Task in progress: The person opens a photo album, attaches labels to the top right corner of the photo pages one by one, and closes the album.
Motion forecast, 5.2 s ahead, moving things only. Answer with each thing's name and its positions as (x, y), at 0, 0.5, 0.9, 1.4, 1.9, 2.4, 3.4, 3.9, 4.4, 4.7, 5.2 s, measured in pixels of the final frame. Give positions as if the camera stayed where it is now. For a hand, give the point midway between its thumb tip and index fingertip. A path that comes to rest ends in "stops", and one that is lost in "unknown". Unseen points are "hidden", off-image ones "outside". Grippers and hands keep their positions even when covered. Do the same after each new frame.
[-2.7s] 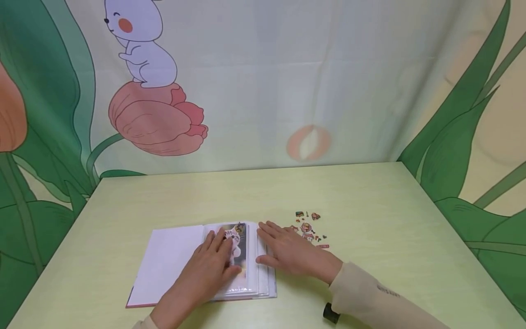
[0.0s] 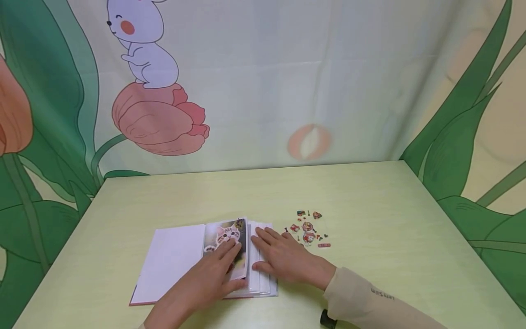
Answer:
left hand: (241, 251) (235, 248) (219, 241) (194, 236) (176, 246) (174, 256) (179, 262) (180, 263) (191, 253) (200, 244) (218, 233)

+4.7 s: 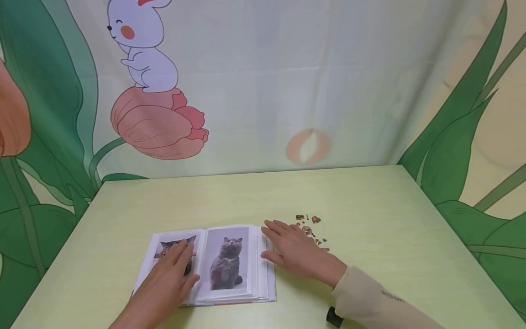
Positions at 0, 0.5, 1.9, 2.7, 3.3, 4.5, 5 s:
left hand: (198, 250) (216, 239) (277, 229) stops
right hand: (257, 232) (273, 224) (293, 213) (283, 223) stops

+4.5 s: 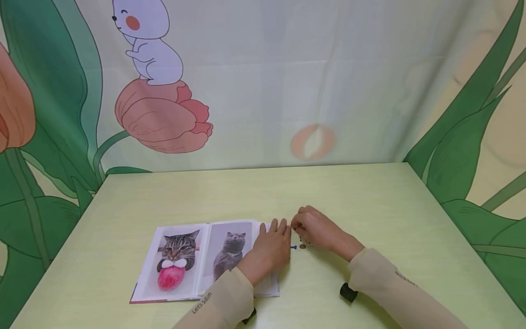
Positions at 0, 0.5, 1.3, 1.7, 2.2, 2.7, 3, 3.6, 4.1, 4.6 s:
small red and white sticker: (295, 228) (297, 228) (301, 226) (301, 224) (302, 221) (304, 223) (304, 223) (299, 219) (286, 215) (273, 213)
left hand: (281, 227) (280, 226) (281, 228) (282, 228) (282, 228) (282, 231) (282, 232) (270, 229) (239, 221) (218, 221)
right hand: (286, 222) (287, 221) (292, 219) (292, 218) (292, 213) (293, 215) (293, 214) (289, 210) (277, 207) (266, 205)

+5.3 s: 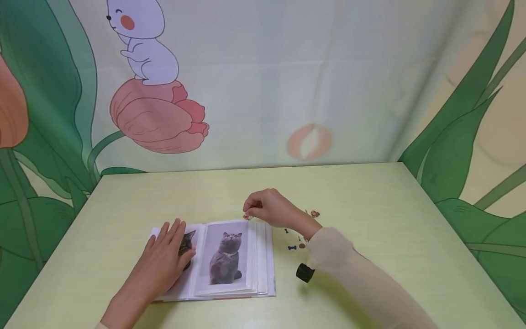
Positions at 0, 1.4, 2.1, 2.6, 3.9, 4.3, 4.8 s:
small red and white sticker: (247, 217) (199, 224) (195, 228) (194, 230) stops
left hand: (193, 228) (187, 238) (187, 240) unknown
right hand: (243, 208) (199, 213) (195, 216) (193, 218) (194, 222) (193, 220) (198, 225)

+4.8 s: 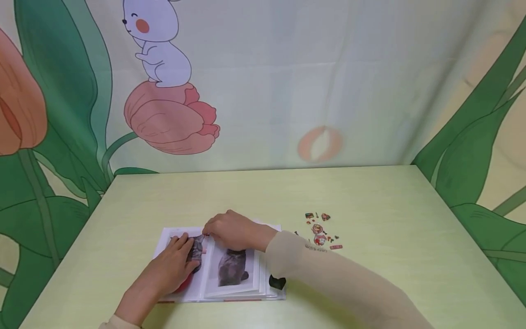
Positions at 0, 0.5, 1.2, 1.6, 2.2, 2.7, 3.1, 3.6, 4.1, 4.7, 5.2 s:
right hand: (208, 225) (207, 235) (202, 241) (202, 241) (205, 239) (209, 236) (222, 228) (237, 223) (257, 219) (283, 218) (300, 215)

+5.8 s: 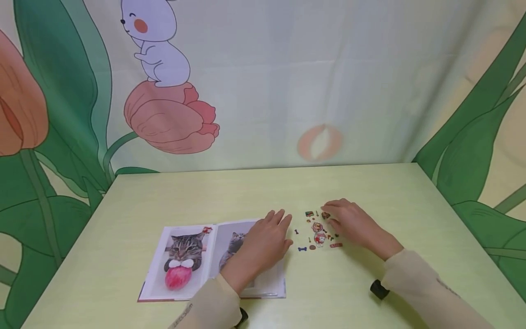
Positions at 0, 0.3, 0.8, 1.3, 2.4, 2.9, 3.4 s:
left hand: (282, 221) (289, 224) (294, 222) (296, 226) (293, 231) stops

